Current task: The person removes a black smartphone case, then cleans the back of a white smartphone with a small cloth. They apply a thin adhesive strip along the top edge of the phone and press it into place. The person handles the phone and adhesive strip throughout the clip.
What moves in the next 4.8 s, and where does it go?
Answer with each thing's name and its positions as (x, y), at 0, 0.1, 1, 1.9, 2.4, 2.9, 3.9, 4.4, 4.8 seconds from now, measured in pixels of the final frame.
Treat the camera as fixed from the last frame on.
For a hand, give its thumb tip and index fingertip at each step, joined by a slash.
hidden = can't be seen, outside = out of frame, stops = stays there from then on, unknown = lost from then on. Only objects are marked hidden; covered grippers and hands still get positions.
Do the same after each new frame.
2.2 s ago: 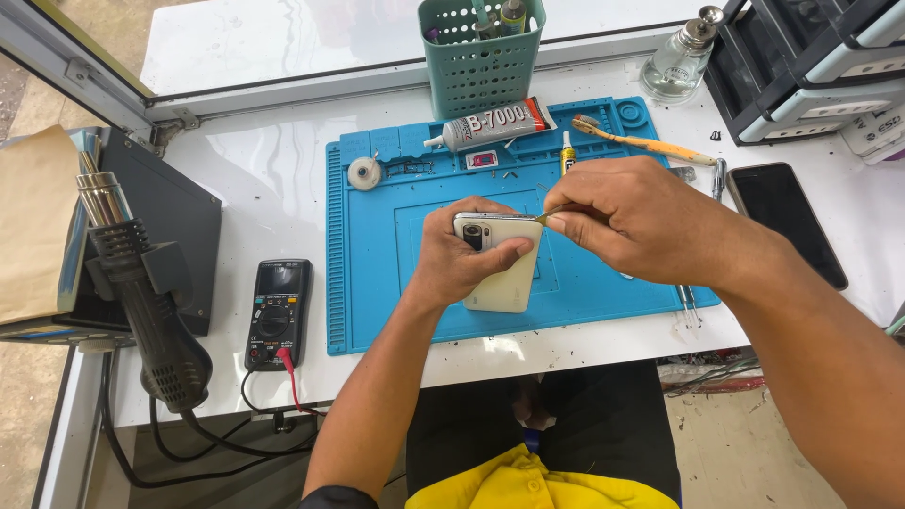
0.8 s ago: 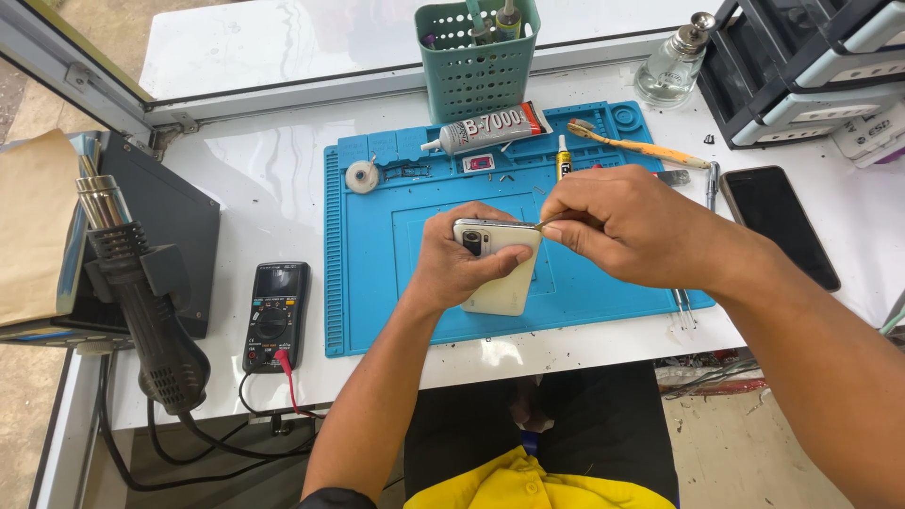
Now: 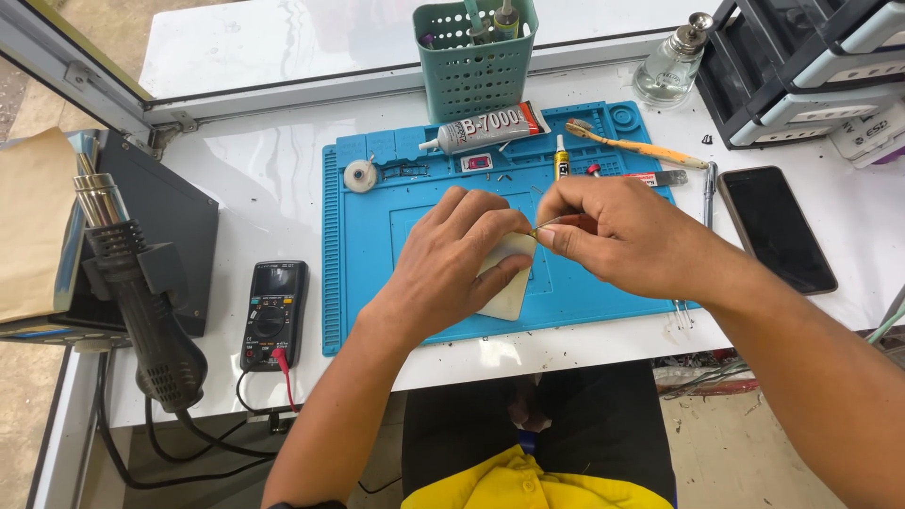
white smartphone: (501, 271) (500, 268) (485, 255) (492, 276) stops
orange-handled metal pry tool: (566, 223) (562, 220) (543, 221) (555, 222) stops
left hand: (531, 257)/(524, 225) (531, 278)/(514, 219) (517, 254)/(488, 221) (496, 235)/(516, 218) (495, 237)/(508, 225) (508, 241)/(520, 208) stops
right hand: (539, 233)/(553, 249) (534, 229)/(532, 232) (516, 229)/(512, 224) (513, 232)/(524, 241) (523, 227)/(530, 225) (528, 222)/(524, 219) (531, 222)/(521, 224) stops

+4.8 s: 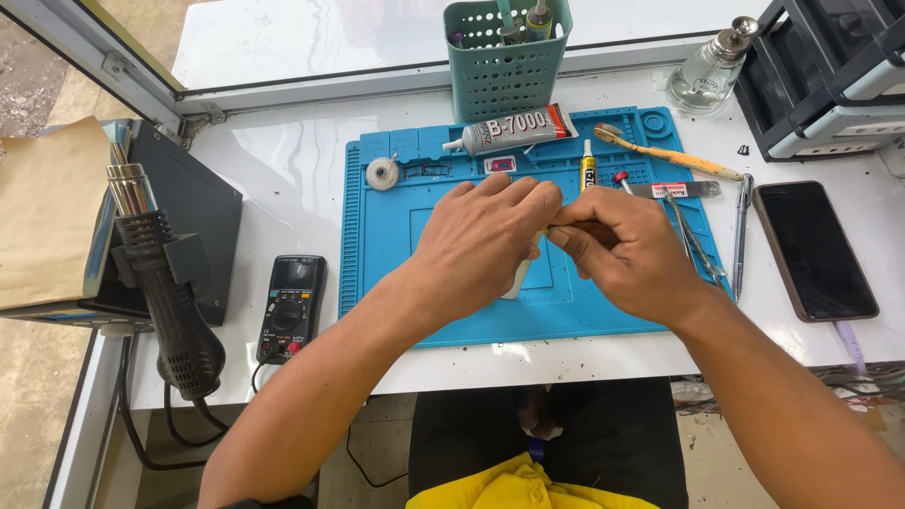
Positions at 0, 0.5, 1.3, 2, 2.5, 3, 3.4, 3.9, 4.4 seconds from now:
right hand: (554, 228)/(548, 233) (560, 226)/(552, 228) (557, 226)/(551, 227) (558, 234)/(560, 219) (558, 230)/(555, 227) (555, 238)/(554, 242) (562, 222)/(557, 227) (561, 222)/(562, 216) (554, 219)/(548, 215)

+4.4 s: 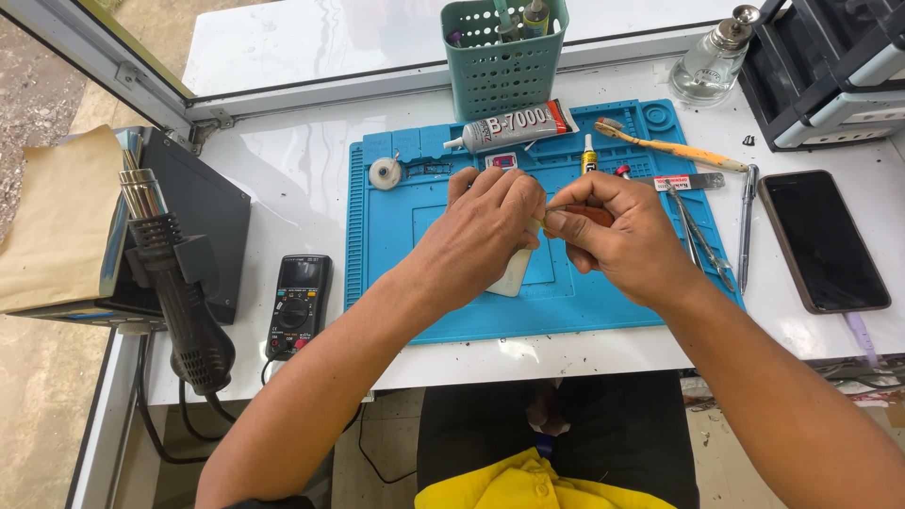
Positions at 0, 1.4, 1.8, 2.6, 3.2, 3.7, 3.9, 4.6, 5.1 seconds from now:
orange-handled metal pry tool: (587, 215) (582, 211) (583, 216) (573, 226) (573, 224) (582, 225) (575, 236) (558, 228) (560, 240)
left hand: (543, 243)/(536, 221) (535, 251)/(526, 207) (541, 248)/(538, 207) (527, 255)/(529, 219) (533, 250)/(533, 222) stops
right hand: (550, 216)/(545, 211) (548, 211)/(547, 209) (549, 215)/(549, 218) (546, 224)/(537, 245) (546, 224)/(536, 242) (564, 222)/(554, 240) (555, 224)/(543, 238) (550, 223)/(533, 228) (548, 233)/(539, 239)

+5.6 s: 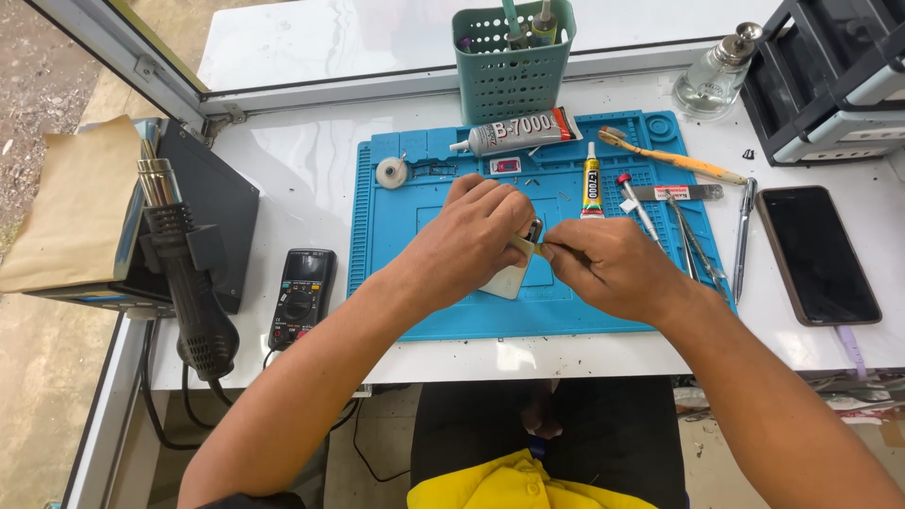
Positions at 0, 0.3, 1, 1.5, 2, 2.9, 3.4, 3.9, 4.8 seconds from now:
orange-handled metal pry tool: (564, 252) (559, 256) (562, 242) (635, 195) (624, 201) stops
translucent gray plastic pry card: hidden hidden hidden (641, 268) (641, 268) (651, 265) (655, 269) (637, 288) (634, 309)
right hand: (548, 244)/(545, 255) (544, 248)/(540, 257) (543, 236)/(534, 253) (641, 201)/(636, 190) (644, 218)/(647, 211) (646, 292)/(645, 243) (631, 274)/(656, 281) (617, 292)/(617, 283) (615, 331)/(626, 267)

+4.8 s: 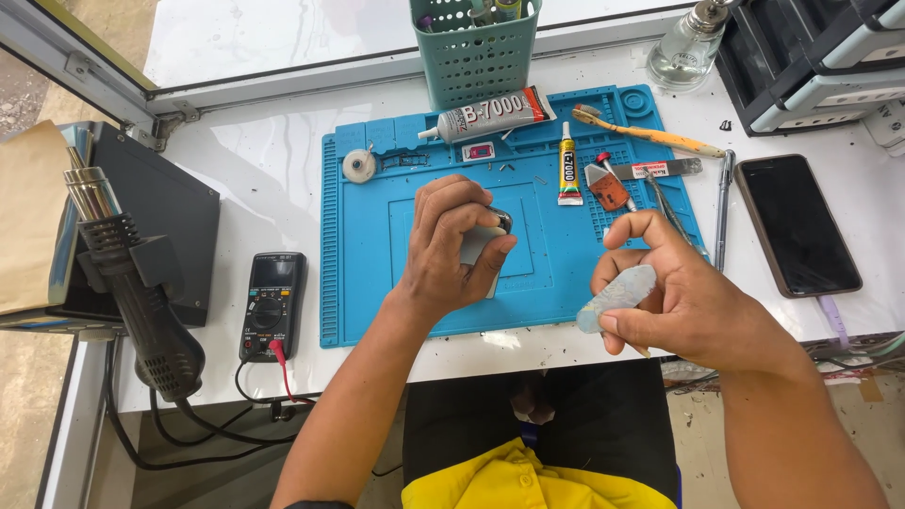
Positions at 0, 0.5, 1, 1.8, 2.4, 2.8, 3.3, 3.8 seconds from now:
translucent gray plastic pry card: (617, 297) (612, 295) (612, 297) (624, 258) (589, 252) (555, 239) (549, 229) (531, 238)
left hand: (513, 242)/(494, 222) (513, 244)/(494, 223) (513, 244)/(494, 223) (498, 236)/(494, 212) (499, 248)/(495, 225) stops
right hand: (598, 320)/(607, 253) (596, 320)/(606, 257) (609, 329)/(598, 264) (599, 259)/(579, 267) (554, 255)/(562, 245) (525, 251)/(519, 240) (526, 226)/(516, 223) (515, 238)/(508, 231)

